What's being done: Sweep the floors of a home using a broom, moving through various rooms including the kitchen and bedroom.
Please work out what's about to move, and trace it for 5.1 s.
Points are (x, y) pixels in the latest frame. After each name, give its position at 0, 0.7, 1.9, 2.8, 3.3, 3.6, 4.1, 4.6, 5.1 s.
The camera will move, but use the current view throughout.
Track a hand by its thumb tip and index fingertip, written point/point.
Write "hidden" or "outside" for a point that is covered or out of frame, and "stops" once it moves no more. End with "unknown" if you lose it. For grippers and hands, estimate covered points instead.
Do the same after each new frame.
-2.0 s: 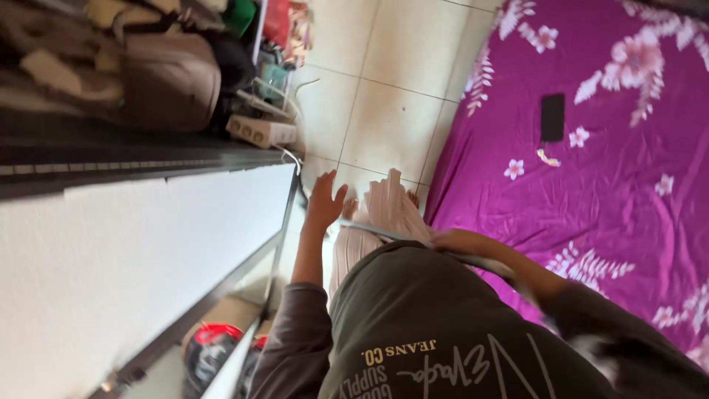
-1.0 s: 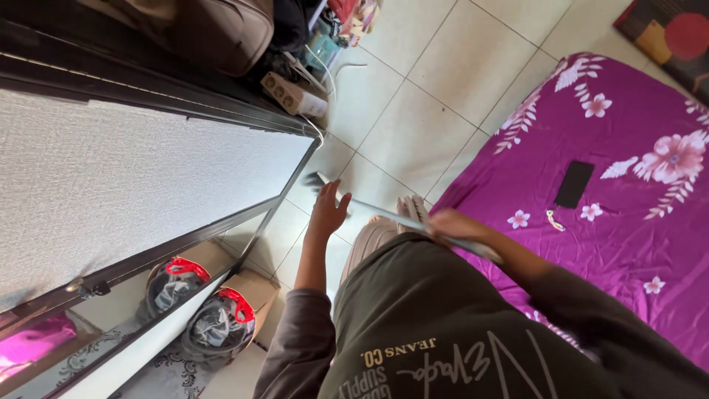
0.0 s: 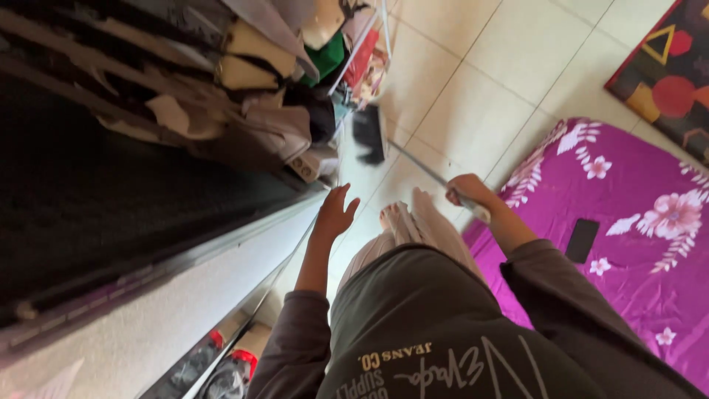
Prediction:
gray-handled broom with black bristles: (415, 163) (416, 177) (471, 105) (446, 203) (476, 219) (448, 193) (477, 113) (483, 140) (571, 81)
left hand: (357, 200)/(347, 184) (367, 180)/(357, 166) (388, 162)/(379, 148) (401, 139)/(404, 125) (397, 133)/(399, 119) (391, 127)/(393, 113) (390, 113)/(390, 99) (402, 96)/(401, 82) (469, 61)/(467, 47)
right hand: (446, 191)/(448, 192) (459, 195)/(456, 202) (487, 149)/(489, 143) (438, 221)/(432, 225) (451, 281)/(444, 279) (442, 206)/(432, 213) (461, 175)/(454, 179) (467, 152)/(463, 157) (563, 143)/(556, 145)

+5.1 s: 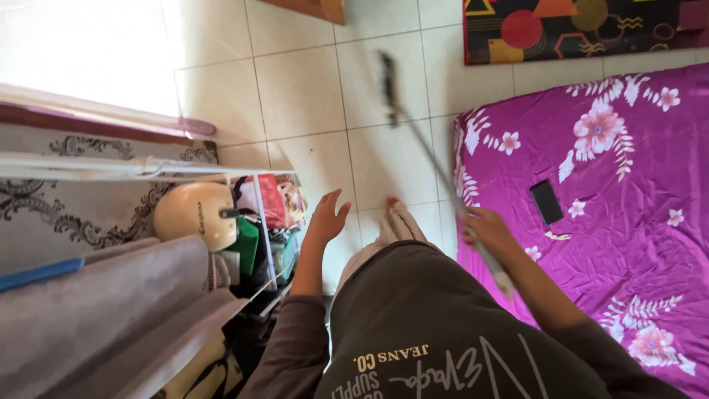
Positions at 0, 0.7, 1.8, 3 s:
gray-handled broom with black bristles: (432, 161) (387, 130) (338, 11) outside
left hand: (348, 204)/(338, 190) (343, 165)/(333, 152) (315, 90)/(303, 86) outside
right hand: (464, 217)/(462, 212) (403, 154)/(405, 160) (384, 29)/(386, 38) outside

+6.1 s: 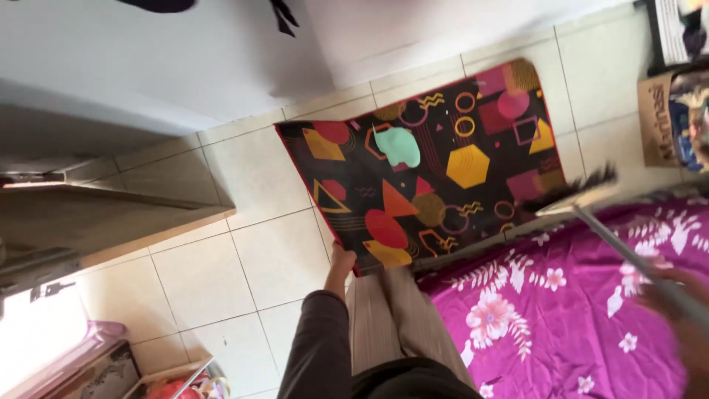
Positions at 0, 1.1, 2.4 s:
gray-handled broom with black bristles: (609, 238) (395, 218) (547, 280)
black mat with colorful geometric shapes: (427, 166) (421, 184) outside
left hand: (351, 250)/(338, 235) (354, 257)/(350, 246) outside/(394, 348)
right hand: (636, 280)/(624, 271) (447, 277)/(435, 267) (558, 287)/(552, 286)

